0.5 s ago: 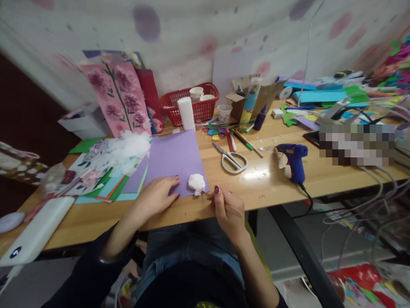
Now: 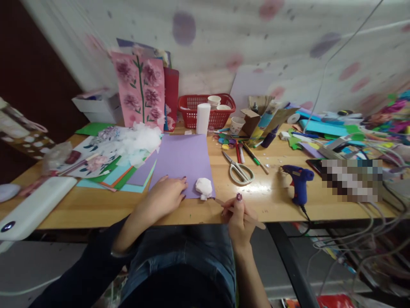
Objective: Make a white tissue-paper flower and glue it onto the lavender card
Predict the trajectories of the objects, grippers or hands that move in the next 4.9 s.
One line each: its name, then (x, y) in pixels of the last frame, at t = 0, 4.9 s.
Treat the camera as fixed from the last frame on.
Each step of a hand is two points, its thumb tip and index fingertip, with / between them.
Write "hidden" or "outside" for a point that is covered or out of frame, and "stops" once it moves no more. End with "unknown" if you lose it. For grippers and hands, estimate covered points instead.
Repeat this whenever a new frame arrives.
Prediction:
wooden craft stick: (240, 213) (253, 182)
left hand: (182, 194)/(188, 188) (135, 161)/(134, 143)
right hand: (238, 197)/(223, 208) (253, 196)/(247, 189)

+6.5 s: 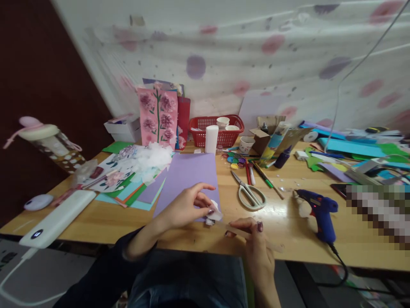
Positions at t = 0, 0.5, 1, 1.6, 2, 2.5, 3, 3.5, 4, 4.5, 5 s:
small white tissue petal: (215, 215) (215, 221) (214, 225) (215, 225) (214, 224) (207, 214) (214, 217) stops
left hand: (213, 213)/(215, 192) (214, 213)/(215, 193) (214, 223)/(223, 206) (214, 226)/(222, 205) (213, 224)/(223, 205) (207, 211)/(211, 193) (217, 211)/(215, 183) (224, 214)/(240, 189) (223, 213)/(245, 191) (221, 213)/(240, 186) (218, 212)/(234, 186)
right hand: (257, 224)/(232, 228) (267, 219)/(242, 232) (264, 219)/(240, 232) (272, 219)/(248, 232) (270, 220)/(245, 232) (273, 223)/(247, 228) (251, 222)/(234, 235) (261, 224)/(239, 230) (257, 222)/(238, 229) (256, 219)/(238, 226) (248, 218)/(235, 229)

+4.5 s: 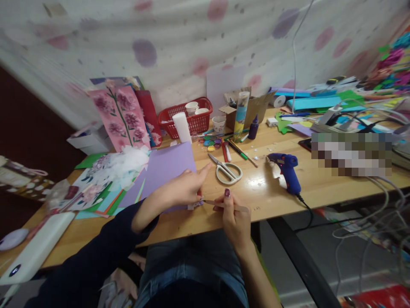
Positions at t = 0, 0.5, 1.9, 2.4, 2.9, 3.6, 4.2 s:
wooden craft stick: (225, 205) (222, 206) (227, 207) (208, 186) (176, 183) (190, 148) (175, 161)
left hand: (198, 195)/(213, 166) (196, 196)/(208, 167) (170, 206)/(172, 181) (161, 203)/(161, 169) (150, 203)/(144, 168) (137, 167)/(155, 166) (143, 178)/(162, 183)
right hand: (225, 192)/(215, 203) (219, 193)/(211, 207) (229, 192)/(219, 204) (199, 190)/(192, 190) (167, 185)/(168, 191) (171, 161)/(180, 159) (157, 182)/(171, 174)

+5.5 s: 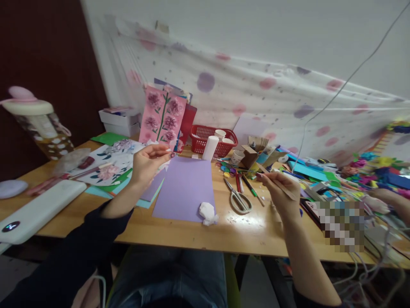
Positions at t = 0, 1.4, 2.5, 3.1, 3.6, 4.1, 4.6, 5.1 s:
wooden craft stick: (274, 181) (251, 176) (277, 176) (256, 194) (254, 201) (261, 203) (250, 209) (250, 210)
small white tissue petal: hidden hidden hidden hidden hidden (155, 161) (214, 204) (219, 210)
left hand: (174, 155)/(167, 149) (241, 169)/(242, 167) (201, 170)/(193, 173) (144, 178)/(140, 178) (152, 172)/(150, 175) (158, 161)/(158, 162) (214, 202)/(214, 205) (222, 210)/(222, 215)
right hand: (258, 174)/(259, 177) (243, 181)/(257, 182) (264, 180)/(266, 183) (246, 185)/(245, 201) (244, 190)/(243, 204) (256, 189)/(243, 187) (253, 193)/(231, 207) (253, 194)/(233, 208)

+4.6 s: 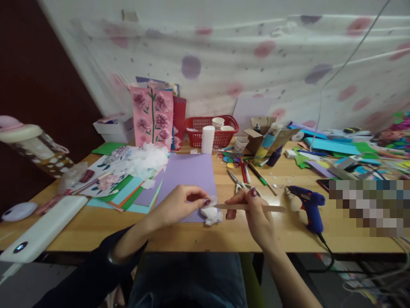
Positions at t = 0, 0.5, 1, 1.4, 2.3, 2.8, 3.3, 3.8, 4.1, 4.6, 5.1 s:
wooden craft stick: (249, 207) (250, 207) (252, 207) (251, 208) (248, 215) (249, 219) (250, 221) (250, 221) (247, 219) stops
small white tissue petal: (210, 204) (215, 210) (213, 209) (213, 209) (220, 205) (217, 211) stops
left hand: (209, 201)/(211, 204) (217, 211)/(220, 215) (216, 210)/(218, 213) (214, 207)/(221, 207) (220, 199)/(222, 201) (220, 206)/(227, 204) (223, 208)/(232, 202) (222, 208)/(232, 205) (228, 208)/(236, 205) (232, 210)/(241, 204) (191, 211)/(200, 193)
right hand: (250, 187)/(228, 206) (252, 188)/(232, 206) (255, 187)/(236, 207) (254, 189)/(235, 207) (244, 199)/(234, 214) (242, 202)/(232, 220) (241, 205)/(234, 223) (241, 205)/(234, 221) (240, 204)/(234, 220) stops

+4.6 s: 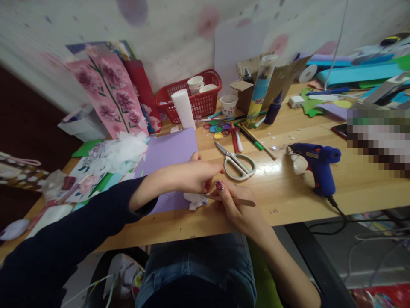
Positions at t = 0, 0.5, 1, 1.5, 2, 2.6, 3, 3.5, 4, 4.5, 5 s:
wooden craft stick: (231, 199) (228, 200) (237, 201) (251, 203) (247, 200) (202, 194) (211, 187) (208, 189) (217, 189) (218, 189) (235, 197)
small white tissue petal: hidden hidden hidden hidden (122, 178) (155, 192) (168, 194) (177, 195) (183, 196) (184, 196) (188, 193)
left hand: (215, 190)/(227, 181) (171, 199)/(181, 177) (170, 205)/(180, 181) (121, 170)/(126, 169) (124, 176)/(124, 178) (151, 189)/(152, 178) (162, 192)/(169, 172) (173, 194)/(182, 172) (176, 196)/(182, 170) (178, 197)/(187, 169) (183, 192)/(184, 164)
right hand: (217, 185)/(217, 202) (215, 185)/(214, 202) (229, 182)/(218, 200) (253, 180)/(231, 191) (246, 179)/(229, 189) (200, 173)/(188, 192) (207, 166)/(197, 190) (206, 167)/(195, 191) (213, 166)/(203, 189) (215, 167)/(204, 191) (234, 175)/(217, 195)

